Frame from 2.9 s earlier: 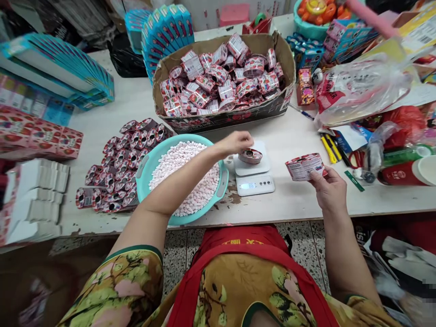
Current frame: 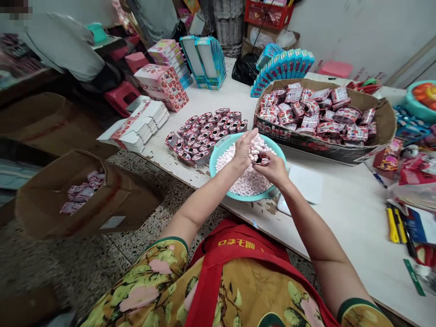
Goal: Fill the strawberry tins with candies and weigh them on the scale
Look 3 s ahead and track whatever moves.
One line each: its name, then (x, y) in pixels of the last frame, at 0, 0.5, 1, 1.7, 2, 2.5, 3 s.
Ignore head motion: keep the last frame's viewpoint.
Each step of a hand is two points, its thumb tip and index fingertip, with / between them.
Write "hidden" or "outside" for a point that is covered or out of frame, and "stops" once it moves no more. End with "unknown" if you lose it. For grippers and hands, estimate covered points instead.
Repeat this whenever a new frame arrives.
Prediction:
oval strawberry tin: (262, 160) (260, 159) (264, 159) (267, 160) (268, 161) (270, 164) (276, 162)
handful of pale pink candies: (256, 146) (257, 149) (262, 149) (266, 152) (268, 152) (271, 156) hidden
left hand: (256, 125)/(254, 134) (261, 121)/(255, 136) (272, 125)/(262, 135) (278, 131)/(268, 142) (279, 130)/(270, 140) (284, 125)/(276, 138) (282, 161)/(283, 154)
right hand: (253, 165)/(255, 158) (250, 162)/(254, 157) (255, 160)/(257, 157) (257, 165)/(260, 160) (258, 165)/(260, 160) (261, 164)/(263, 159) (266, 166)/(273, 154)

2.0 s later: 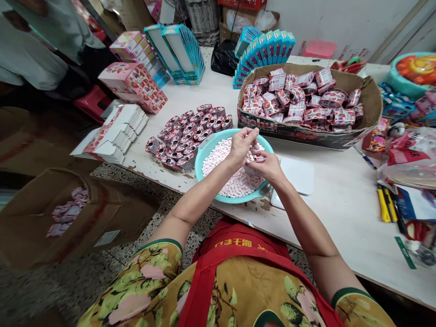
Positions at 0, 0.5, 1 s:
left hand: (262, 125)/(254, 137) (266, 119)/(259, 133) (268, 158)/(269, 149)
right hand: (244, 164)/(247, 158) (247, 163)/(250, 157) (253, 165)/(261, 150)

